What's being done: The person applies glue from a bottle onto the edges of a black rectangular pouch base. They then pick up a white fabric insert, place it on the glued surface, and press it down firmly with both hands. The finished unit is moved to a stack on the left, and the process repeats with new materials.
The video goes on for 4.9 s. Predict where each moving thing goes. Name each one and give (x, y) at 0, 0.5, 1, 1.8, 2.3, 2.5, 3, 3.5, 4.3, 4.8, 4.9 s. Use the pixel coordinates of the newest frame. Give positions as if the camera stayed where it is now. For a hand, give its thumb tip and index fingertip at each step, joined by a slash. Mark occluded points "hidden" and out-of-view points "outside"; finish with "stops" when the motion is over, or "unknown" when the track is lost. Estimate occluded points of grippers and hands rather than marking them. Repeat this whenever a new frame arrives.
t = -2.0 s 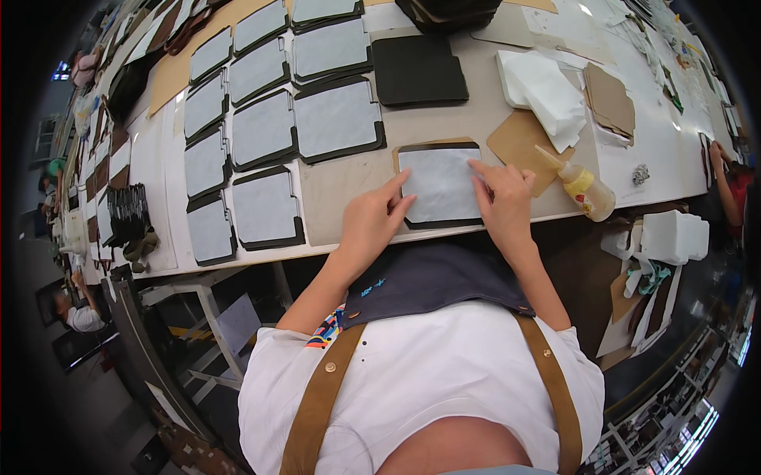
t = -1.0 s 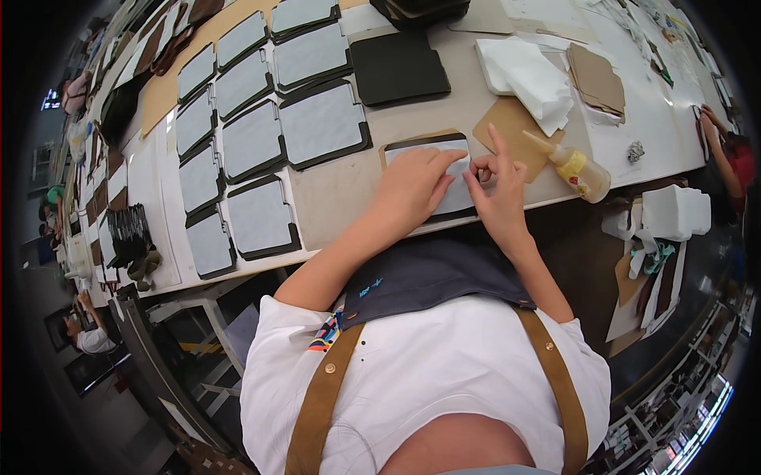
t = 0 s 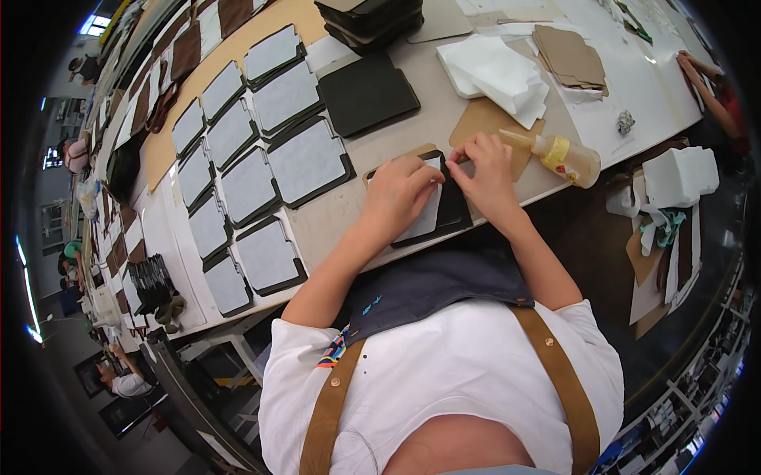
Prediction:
white fabric insert: (416, 207) (399, 205) (415, 197) stops
left hand: (431, 187)/(437, 182) (388, 210)/(396, 202) (412, 215)/(422, 195) (412, 218)/(414, 191) (428, 219)/(428, 185) (428, 219)/(428, 186) (466, 230)/(459, 175) (457, 256)/(447, 188) (413, 237)/(387, 189) (383, 227)/(370, 193) (382, 230)/(375, 201)
right hand: (452, 165)/(457, 162) (453, 162)/(458, 160) (437, 172)/(447, 168) (451, 165)/(456, 158) (452, 181)/(443, 167) (454, 177)/(446, 161) (484, 171)/(479, 159) (460, 229)/(462, 189) (430, 233)/(426, 170) (444, 236)/(441, 226) (445, 236)/(442, 228)

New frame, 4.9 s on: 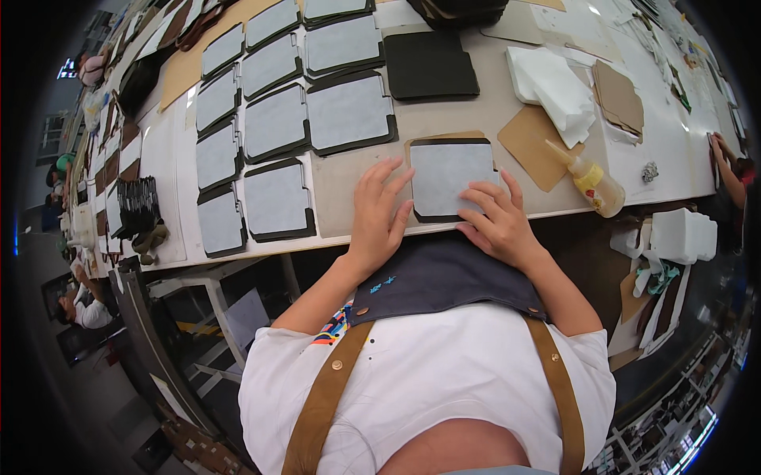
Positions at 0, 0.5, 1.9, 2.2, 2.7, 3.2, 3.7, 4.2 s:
white fabric insert: (452, 178) (452, 177) (346, 111) stops
black rectangular pouch base: (453, 180) (453, 178) (349, 113) stops
tan cardboard sheet: (447, 134) (447, 134) (447, 134) (447, 134) (459, 193) (679, 123) (639, 87) (629, 79)
left hand: (408, 202)/(412, 171) (399, 197)/(409, 190) (315, 108)/(303, 92) (318, 102)/(301, 74) (382, 140)/(360, 95) (376, 137)/(355, 95) (391, 105)/(372, 67) (380, 118)/(382, 90)
right hand: (466, 224)/(467, 216) (465, 218)/(466, 218) (477, 197)/(476, 186) (442, 233)/(445, 172) (498, 219)/(471, 189) (664, 150)/(676, 126) (622, 118)/(624, 103) (627, 96)/(625, 94)

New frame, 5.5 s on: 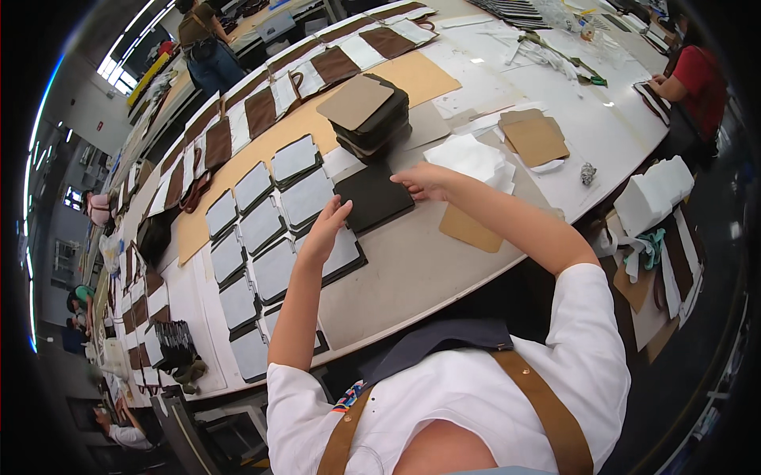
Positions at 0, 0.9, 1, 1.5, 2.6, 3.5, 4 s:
thin stack of black pouch bases: (373, 198) (375, 196) (376, 194) (393, 204) (416, 264) stops
left hand: (348, 201)/(341, 197) (357, 201)/(345, 195) (357, 201)/(346, 194) (366, 218)/(370, 209) (400, 277)/(381, 255) (421, 273)/(403, 241) (456, 271)/(429, 229)
right hand: (391, 178)/(395, 182) (380, 183)/(387, 184) (380, 186)/(386, 184) (410, 202)/(408, 188) (438, 263)/(441, 245) (429, 265)/(425, 226) (541, 211)/(556, 186)

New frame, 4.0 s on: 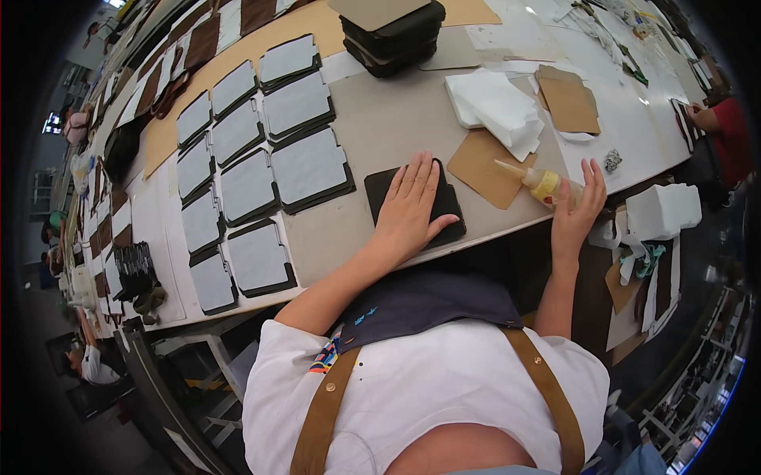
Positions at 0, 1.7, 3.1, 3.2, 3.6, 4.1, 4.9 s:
glue bottle with yellow label: (553, 188) (525, 188) (515, 189) (515, 189) (508, 195) (480, 200) (442, 172)
left hand: (453, 219)/(432, 164) (411, 225)/(416, 198) (352, 198)/(361, 188) (351, 198)/(361, 188) (350, 198)/(360, 188) (350, 197)/(358, 189) (340, 197)/(346, 187)
right hand: (562, 181)/(584, 161) (525, 199)/(556, 165) (517, 196)/(545, 170) (515, 197)/(544, 171) (500, 206)/(539, 174) (462, 220)/(505, 179) (435, 194)/(460, 135)

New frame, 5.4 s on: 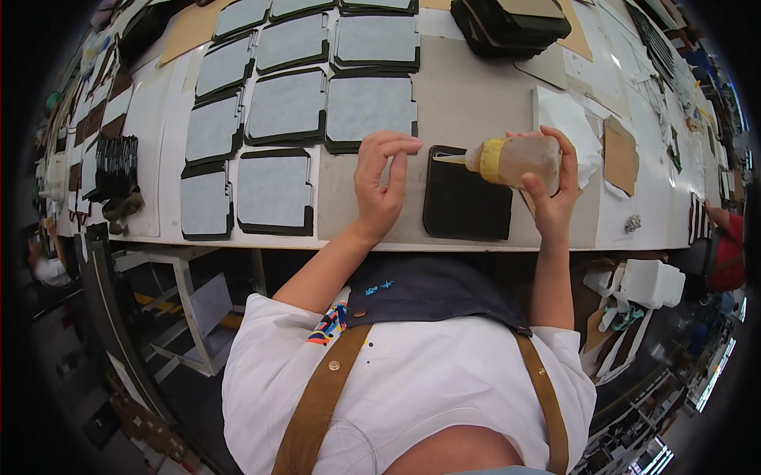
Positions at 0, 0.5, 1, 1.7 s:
glue bottle with yellow label: (515, 162) (509, 195) (589, 178) (581, 174)
right hand: (521, 173)/(544, 127) (520, 211)/(528, 153) (627, 194)/(601, 154) (597, 185)/(603, 152)

